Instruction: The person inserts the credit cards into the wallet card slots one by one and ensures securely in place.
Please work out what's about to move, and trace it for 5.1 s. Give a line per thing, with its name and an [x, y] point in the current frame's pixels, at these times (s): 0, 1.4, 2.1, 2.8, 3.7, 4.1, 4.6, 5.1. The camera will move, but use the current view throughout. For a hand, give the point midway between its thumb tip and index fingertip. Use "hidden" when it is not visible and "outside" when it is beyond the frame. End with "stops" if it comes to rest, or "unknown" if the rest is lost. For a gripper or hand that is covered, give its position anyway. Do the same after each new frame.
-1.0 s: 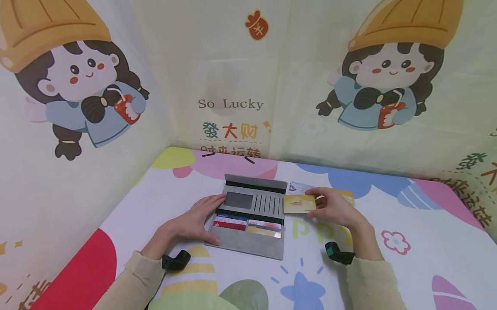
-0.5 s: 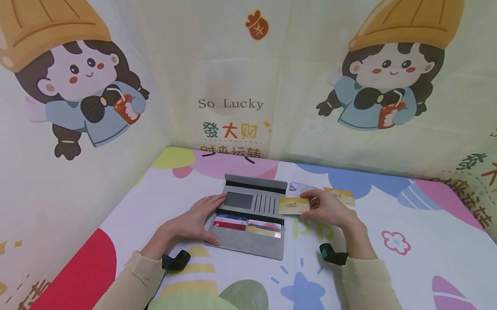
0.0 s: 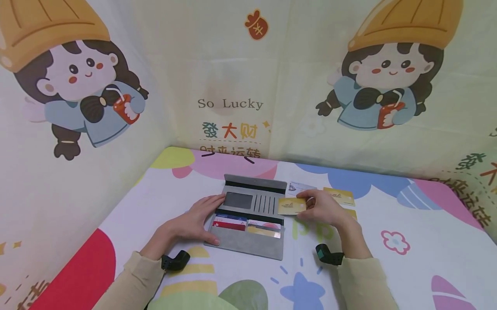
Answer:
gold credit card: [292, 206] [287, 207] [283, 207] stops
right hand: [297, 209] [295, 212] [285, 210] [282, 209] [282, 209] [285, 208] [291, 205] [306, 208]

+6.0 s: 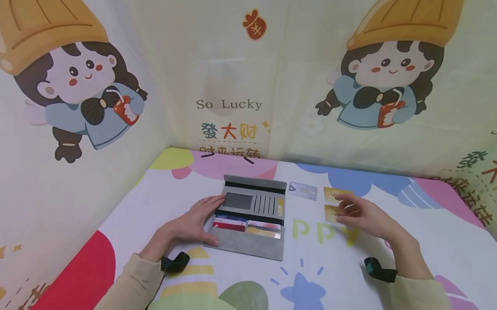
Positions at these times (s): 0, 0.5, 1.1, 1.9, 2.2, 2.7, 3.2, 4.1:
gold credit card: [336, 214] [336, 214] [341, 215] [341, 215] [341, 215] [334, 213] [323, 209] [295, 204]
right hand: [337, 211] [352, 215] [354, 220] [353, 218] [352, 219] [346, 216] [335, 212] [306, 206]

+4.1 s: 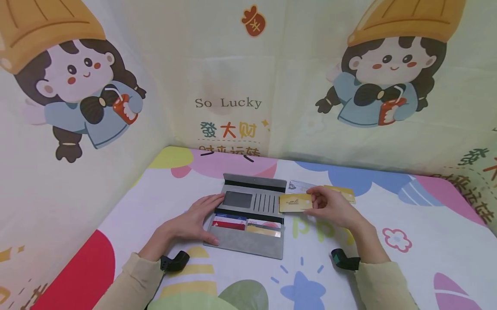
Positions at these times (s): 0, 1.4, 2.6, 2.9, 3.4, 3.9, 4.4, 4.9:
gold credit card: [296, 203] [287, 204] [284, 205] [283, 205] [279, 205] stops
right hand: [307, 205] [296, 207] [293, 209] [290, 209] [283, 208] [279, 208] stops

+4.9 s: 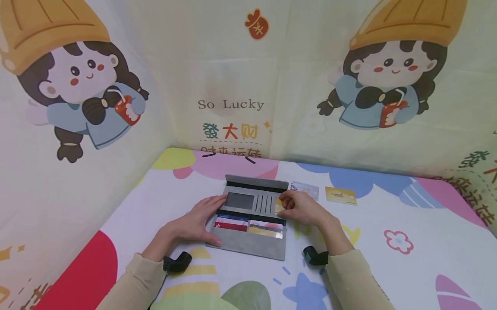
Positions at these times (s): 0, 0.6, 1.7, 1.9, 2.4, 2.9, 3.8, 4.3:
right hand: [279, 210] [279, 210] [282, 209] [286, 206] [299, 199] [311, 194] [315, 194] [315, 198]

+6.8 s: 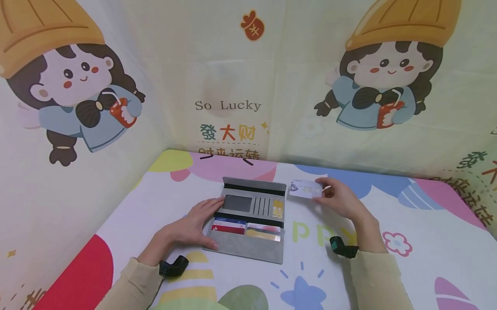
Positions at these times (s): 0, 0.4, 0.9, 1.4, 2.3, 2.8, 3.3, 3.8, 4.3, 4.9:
silver credit card: [306, 189] [306, 188] [296, 193] [288, 201] [283, 206] [283, 207] [280, 208] [281, 208] [276, 208] [273, 207]
right hand: [316, 193] [316, 192] [307, 196] [298, 203] [292, 208] [291, 209] [288, 211] [292, 212] [284, 212] [278, 213]

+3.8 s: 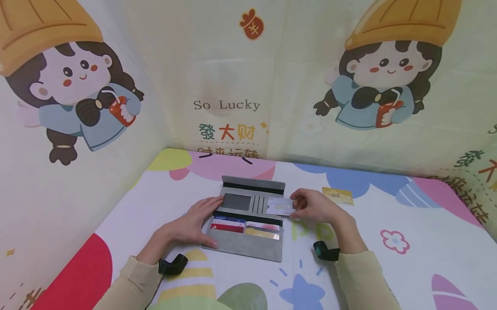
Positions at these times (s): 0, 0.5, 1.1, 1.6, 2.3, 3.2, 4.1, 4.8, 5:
silver credit card: [280, 207] [276, 206] [273, 206] [271, 206] stops
right hand: [291, 211] [283, 211] [278, 211] [275, 210] [271, 210] [269, 210] [275, 206] [295, 195] [306, 191]

